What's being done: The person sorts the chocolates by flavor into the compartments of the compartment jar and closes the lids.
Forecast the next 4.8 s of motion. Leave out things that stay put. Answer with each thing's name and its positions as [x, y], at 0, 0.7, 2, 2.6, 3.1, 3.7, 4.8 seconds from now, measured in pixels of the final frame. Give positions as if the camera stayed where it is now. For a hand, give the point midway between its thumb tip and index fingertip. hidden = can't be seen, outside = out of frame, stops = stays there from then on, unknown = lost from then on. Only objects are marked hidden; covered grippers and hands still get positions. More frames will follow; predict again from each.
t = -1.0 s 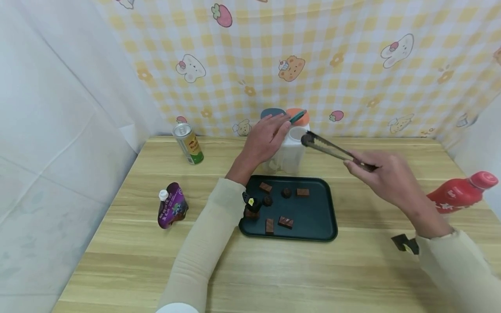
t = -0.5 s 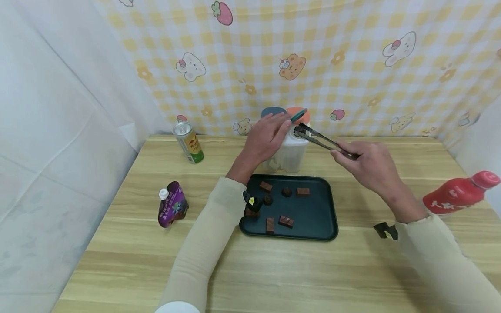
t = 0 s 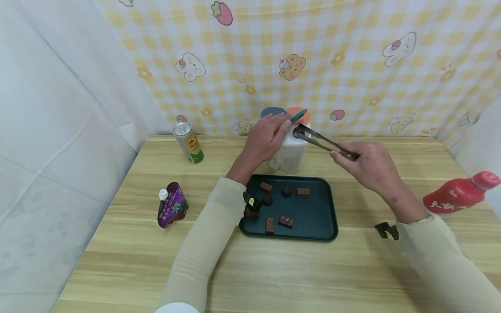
metal tongs: [325, 143] [333, 151] [309, 195] [309, 195] [308, 195] [308, 195] [331, 154]
round dark chocolate: [297, 132] [290, 166] stops
round dark chocolate: [287, 191] [287, 191] [287, 191] [286, 192] [286, 192] [286, 192] [301, 140]
right hand: [332, 148] [339, 158] [317, 198] [318, 200] [315, 201] [315, 201] [339, 164]

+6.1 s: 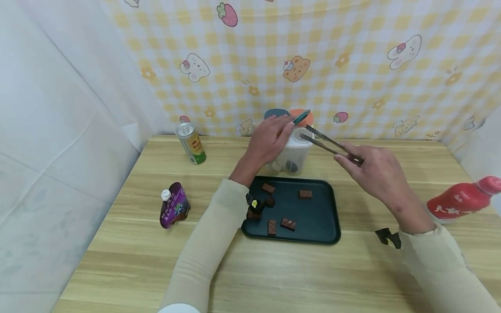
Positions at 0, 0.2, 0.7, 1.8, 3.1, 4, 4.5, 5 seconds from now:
metal tongs: [331, 145] [331, 145] [333, 156] [293, 204] [294, 203] [335, 146] stops
round dark chocolate: [270, 203] [270, 203] [270, 203] [270, 203] [271, 202] [304, 133] [303, 131] [298, 159]
right hand: [337, 151] [337, 152] [337, 164] [301, 207] [305, 206] [344, 155] [339, 150] [337, 151]

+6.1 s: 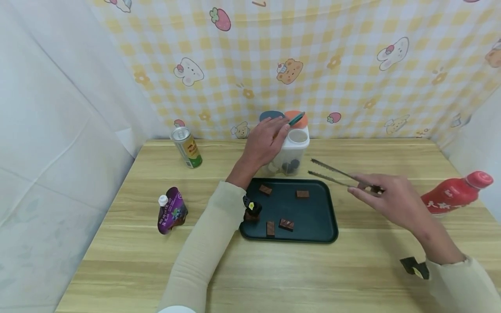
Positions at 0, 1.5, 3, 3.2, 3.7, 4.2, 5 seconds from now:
metal tongs: [343, 177] [347, 205] [343, 207] stops
right hand: [350, 187] [355, 212] [308, 120] [305, 123] [302, 127] stops

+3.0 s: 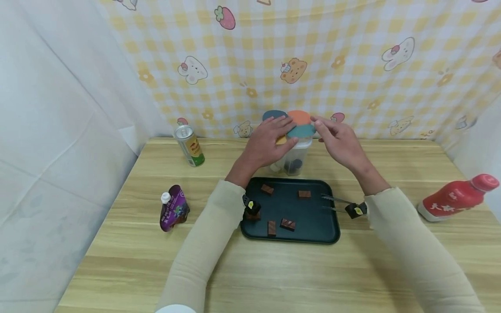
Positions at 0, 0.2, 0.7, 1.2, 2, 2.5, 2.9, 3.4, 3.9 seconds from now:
right hand: [311, 119] [309, 123] [305, 127] [305, 128] [304, 129] [310, 119] [301, 109] [301, 111] [307, 118]

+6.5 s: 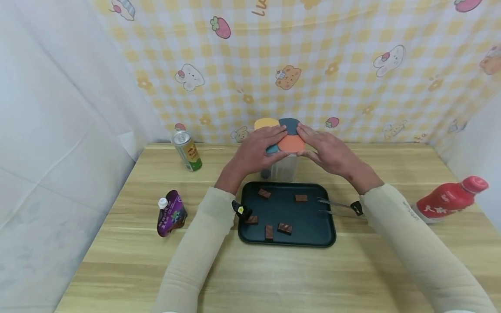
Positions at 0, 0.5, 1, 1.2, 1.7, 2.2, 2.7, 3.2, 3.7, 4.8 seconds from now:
metal tongs: [343, 209] [343, 209] [343, 209] [343, 209] [343, 209] [343, 209] [347, 207] [346, 208] [346, 200] [327, 200]
left hand: [286, 144] [285, 143] [285, 140] [284, 138] [283, 135] stops
right hand: [296, 143] [296, 142] [295, 138] [296, 137] [308, 154] [341, 201] [353, 215] [351, 216] [351, 210] [334, 206]

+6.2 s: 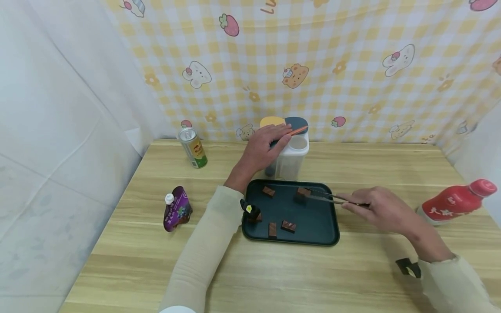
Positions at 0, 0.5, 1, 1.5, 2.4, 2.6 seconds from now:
metal tongs: [334, 199] [335, 169] [329, 155] [329, 155] [332, 170] [324, 188]
rectangular brown chocolate: [304, 192] [305, 156] [302, 141] [302, 144] [292, 173] [292, 173]
right hand: [341, 208] [346, 178] [337, 162] [335, 161] [337, 178] [329, 195]

